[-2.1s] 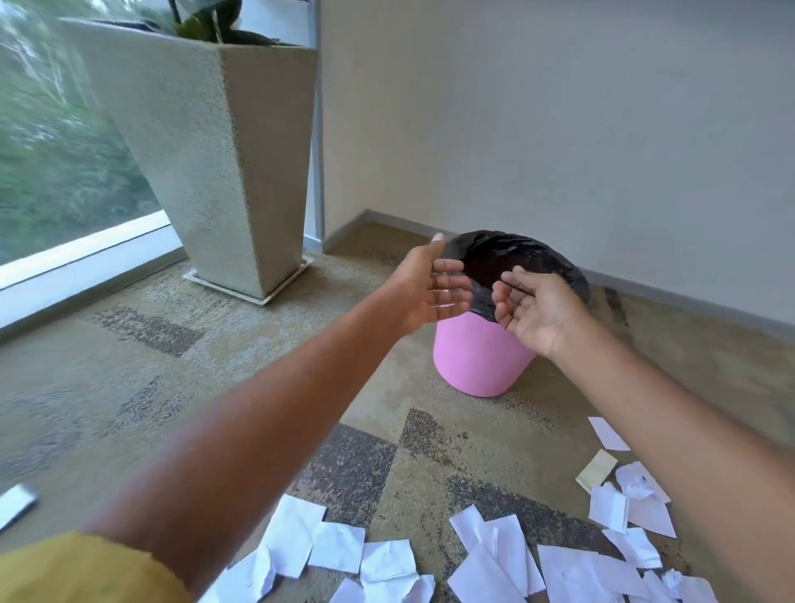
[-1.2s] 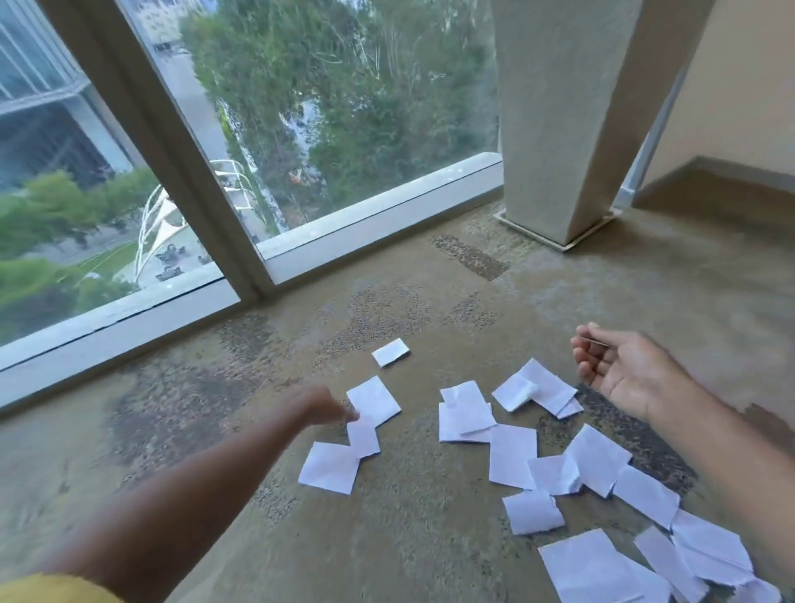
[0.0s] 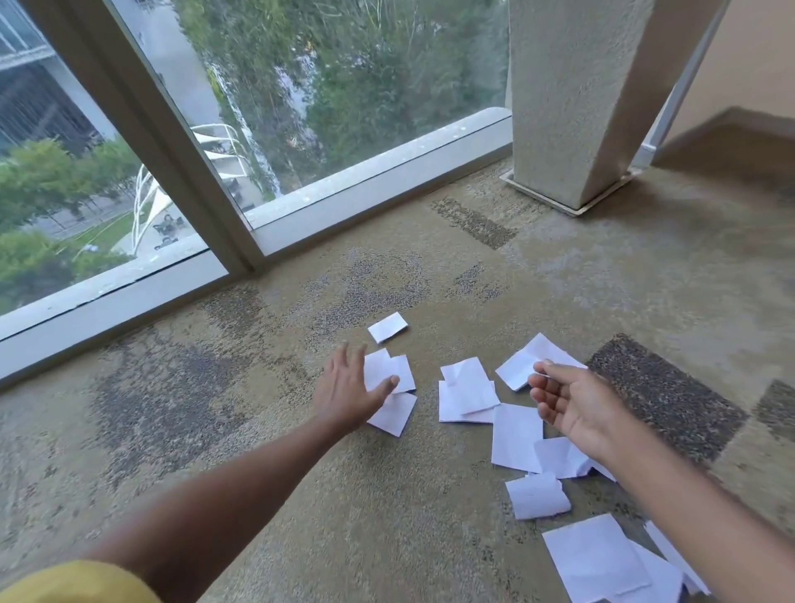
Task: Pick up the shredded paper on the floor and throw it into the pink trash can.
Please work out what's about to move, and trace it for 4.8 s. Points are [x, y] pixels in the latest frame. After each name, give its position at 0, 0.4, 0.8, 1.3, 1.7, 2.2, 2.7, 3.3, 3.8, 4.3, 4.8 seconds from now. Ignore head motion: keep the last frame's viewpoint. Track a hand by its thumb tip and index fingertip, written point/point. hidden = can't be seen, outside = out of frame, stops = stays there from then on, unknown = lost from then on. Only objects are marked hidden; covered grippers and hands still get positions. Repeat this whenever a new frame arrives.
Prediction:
bunch of white paper scraps: [391, 392] [407, 368] [429, 363] [414, 369] [397, 354] [394, 347] [475, 307] outside outside hidden hidden
left hand: [396, 377]/[361, 344] [424, 354]/[381, 317] [445, 347]/[420, 328] [412, 337]/[412, 319] [389, 329]/[390, 328] [383, 324]/[385, 325] [451, 309]/[455, 298] outside outside outside [594, 311]/[579, 312]
right hand: [540, 367]/[532, 369] [558, 367]/[551, 366] [555, 364]/[547, 362] [504, 374]/[504, 373] [391, 397]/[413, 355] [404, 361]/[413, 349] [488, 318]/[488, 320] outside outside outside [766, 290]/[748, 293]

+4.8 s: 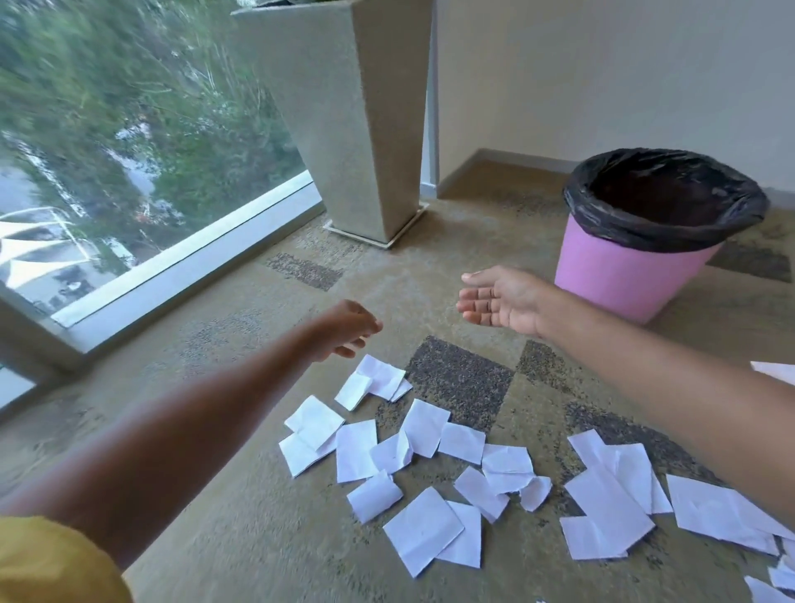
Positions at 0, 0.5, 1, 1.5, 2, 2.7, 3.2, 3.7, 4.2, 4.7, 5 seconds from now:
pair of white paper squares: [311, 433] [319, 434] [323, 435] [332, 418] [327, 399] [364, 317] [517, 209] [660, 170] hidden hidden hidden
bunch of folded white paper scraps: [373, 380] [373, 380] [351, 397] [367, 378] [373, 379] [414, 304] [555, 215] [694, 180] hidden hidden hidden
left hand: [378, 327]/[372, 330] [304, 482]/[322, 407] [307, 458]/[326, 410] [309, 435]/[324, 410] [316, 406]/[317, 405] [369, 314]/[359, 312] [506, 179]/[524, 199] [606, 105]/[618, 160] [555, 139]/[591, 179] [447, 291]/[446, 325] [359, 432]/[350, 414]
right hand: [463, 286]/[464, 288] [376, 363]/[382, 356] [370, 404]/[344, 380] [363, 378]/[366, 366] [379, 400]/[379, 363] [409, 309]/[413, 300] [549, 216]/[546, 207] [725, 151]/[698, 160] [708, 166]/[690, 175] [533, 282]/[531, 281] [458, 358]/[457, 354]

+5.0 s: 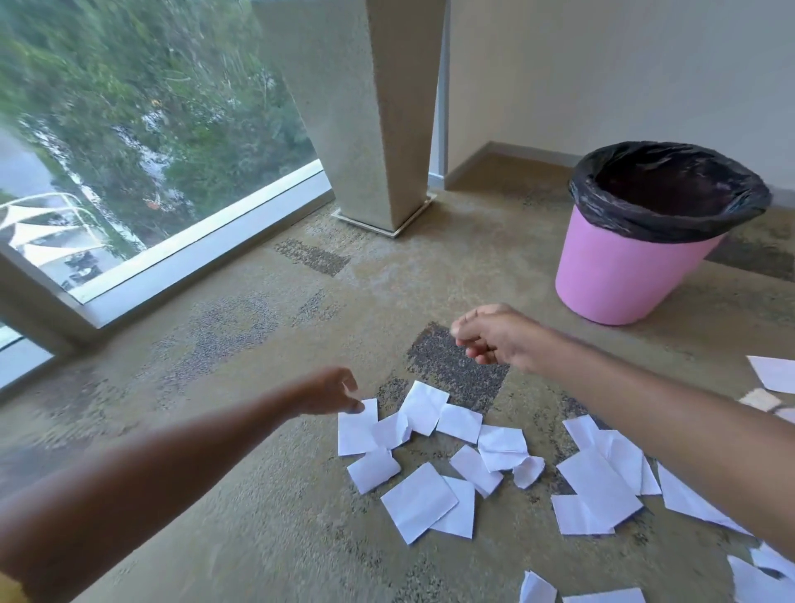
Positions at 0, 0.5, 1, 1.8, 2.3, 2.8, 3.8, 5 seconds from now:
white paper rectangle: [356, 428] [365, 422] [357, 405] [383, 480] [387, 454] [460, 265] hidden hidden
curled white paper scrap: [373, 470] [373, 470] [373, 470] [367, 498] [380, 470] [463, 280] hidden hidden
creased white paper scrap: [391, 430] [386, 432] [411, 398] [420, 386] [437, 364] [487, 248] hidden hidden
white paper sheet: [424, 407] [424, 407] [424, 407] [419, 389] [443, 376] [496, 236] hidden hidden
left hand: [361, 407]/[352, 392] [363, 456]/[354, 400] [342, 398]/[346, 390] [376, 490]/[382, 446] [378, 462]/[385, 435] [466, 295]/[474, 273] [563, 223]/[563, 225] [461, 380]/[475, 372]
right hand: [458, 339]/[457, 336] [396, 429]/[389, 408] [424, 403]/[416, 392] [418, 411]/[430, 379] [436, 389]/[443, 361] [466, 250]/[480, 249] [721, 151]/[708, 160] [505, 480]/[490, 415]

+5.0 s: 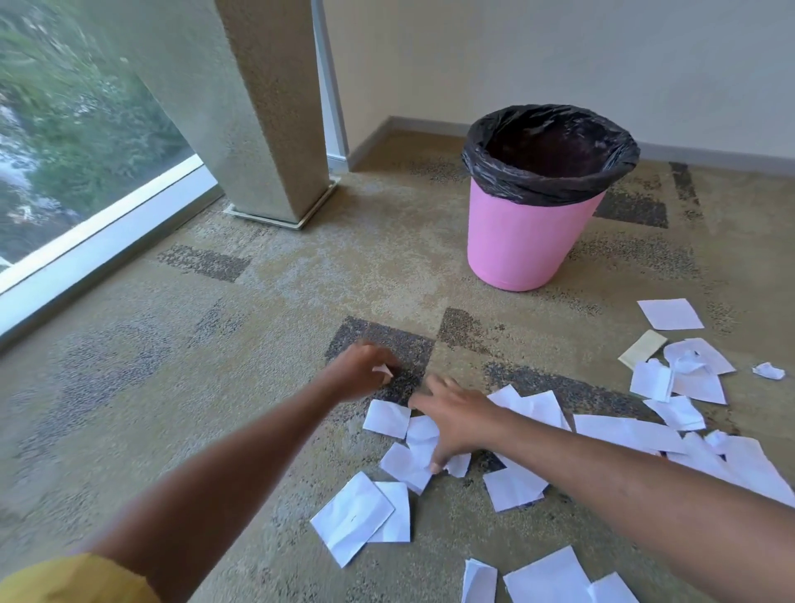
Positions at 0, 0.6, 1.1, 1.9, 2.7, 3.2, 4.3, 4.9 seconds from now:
small white paper square: [386, 418] [392, 410] [389, 420] [420, 374] [556, 139] hidden hidden hidden
pair of creased white paper scraps: [424, 438] [422, 413] [445, 457] [442, 357] [576, 140] hidden hidden hidden
crumpled white paper scrap: [458, 464] [458, 464] [458, 464] [458, 464] [458, 464] [458, 464] [429, 437] [415, 459]
tiny white paper square: hidden hidden hidden hidden hidden [521, 207] [515, 316] [515, 316]
left hand: [383, 374]/[396, 363] [379, 406]/[402, 392] [368, 409]/[379, 413] [416, 391]/[423, 386] [551, 120]/[557, 131] [538, 59]/[537, 107] [375, 541]/[355, 455] [370, 534]/[377, 477]
right hand: [437, 471]/[417, 405] [452, 408]/[451, 420] [470, 467]/[470, 450] [448, 383]/[444, 364] [572, 154]/[561, 144] [593, 118]/[582, 131] [434, 459]/[414, 430] [423, 459]/[393, 448]

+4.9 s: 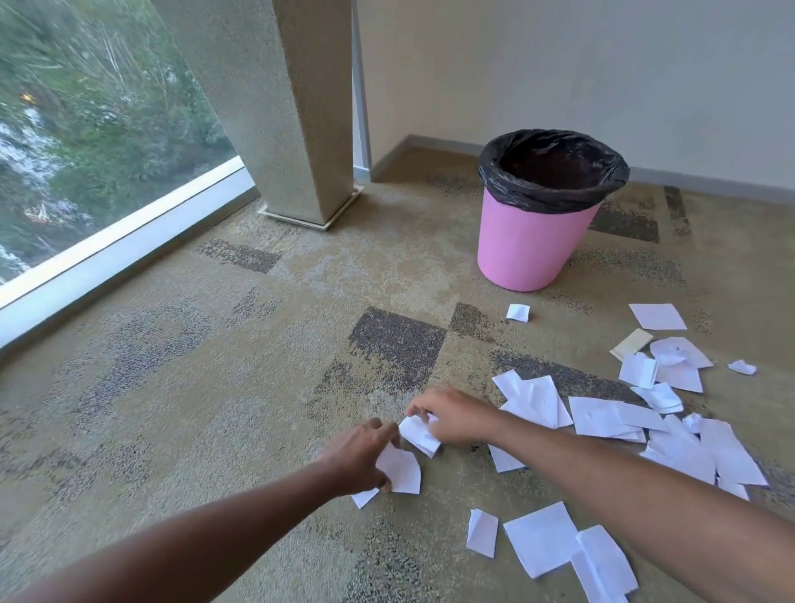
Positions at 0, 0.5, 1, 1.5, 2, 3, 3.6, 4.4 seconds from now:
pair of large white paper squares: [391, 474] [386, 460] [437, 292] [557, 143] hidden hidden hidden hidden
folded white paper scrap: [420, 434] [429, 431] [458, 284] [568, 154] hidden hidden hidden hidden
crumpled white paper scrap: [430, 420] [450, 359] [473, 291] [585, 156] [559, 182] hidden hidden hidden
narrow folded white paper: [482, 532] [482, 532] [482, 532] [482, 532] [482, 532] [482, 532] [502, 521] [555, 535]
bunch of large white paper pieces: [570, 551] [570, 551] [570, 551] [570, 551] [570, 551] [570, 551] [568, 554] [614, 505]
left hand: [387, 486]/[394, 439] [385, 457]/[384, 434] [429, 284]/[433, 293] [537, 126]/[551, 137] [564, 112]/[554, 143] [544, 484]/[505, 453] [505, 504]/[518, 495] [567, 530]/[546, 508]
right hand: [435, 425]/[409, 416] [444, 433]/[436, 420] [447, 284]/[450, 281] [563, 153]/[566, 152] [581, 128]/[582, 135] [592, 433]/[589, 424] [578, 600]/[585, 527] [597, 493]/[594, 457]

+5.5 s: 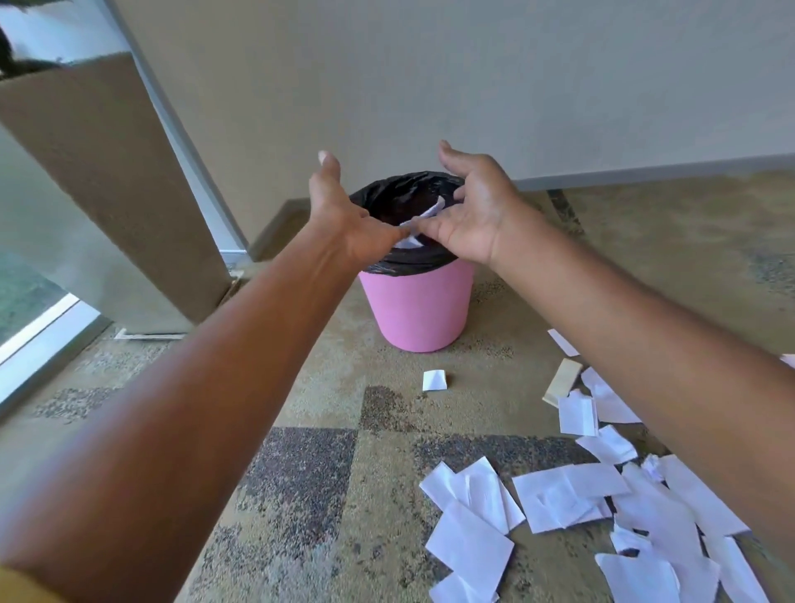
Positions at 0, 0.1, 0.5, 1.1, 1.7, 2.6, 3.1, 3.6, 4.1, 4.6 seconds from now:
pair of white paper sheets: [468, 553] [468, 553] [468, 553] [473, 562] [464, 573] [499, 602] [497, 588] [375, 475] [365, 333] [383, 217]
bunch of white paper pieces: [473, 490] [473, 490] [473, 490] [473, 490] [466, 494] [456, 507] [446, 414] [450, 430] [423, 337] [413, 208]
tiny white paper square: [434, 380] [434, 380] [434, 380] [434, 380] [434, 380] [434, 380] [434, 380] [437, 407] [413, 314] hidden
left hand: [336, 152]/[372, 217] [346, 164]/[383, 213] [398, 289]/[411, 295] [488, 551]/[442, 517] [459, 571]/[443, 547] outside/[469, 546] [486, 595]/[470, 555] [367, 478]/[358, 468] [378, 345]/[373, 321] [363, 164]/[372, 189]
right hand: [428, 152]/[423, 182] [433, 160]/[435, 191] [447, 288]/[442, 285] [485, 481]/[483, 465] [483, 516]/[466, 452] [451, 525]/[441, 471] [445, 414]/[438, 394] [436, 420]/[436, 399] [400, 315]/[404, 306] [407, 171]/[394, 191]

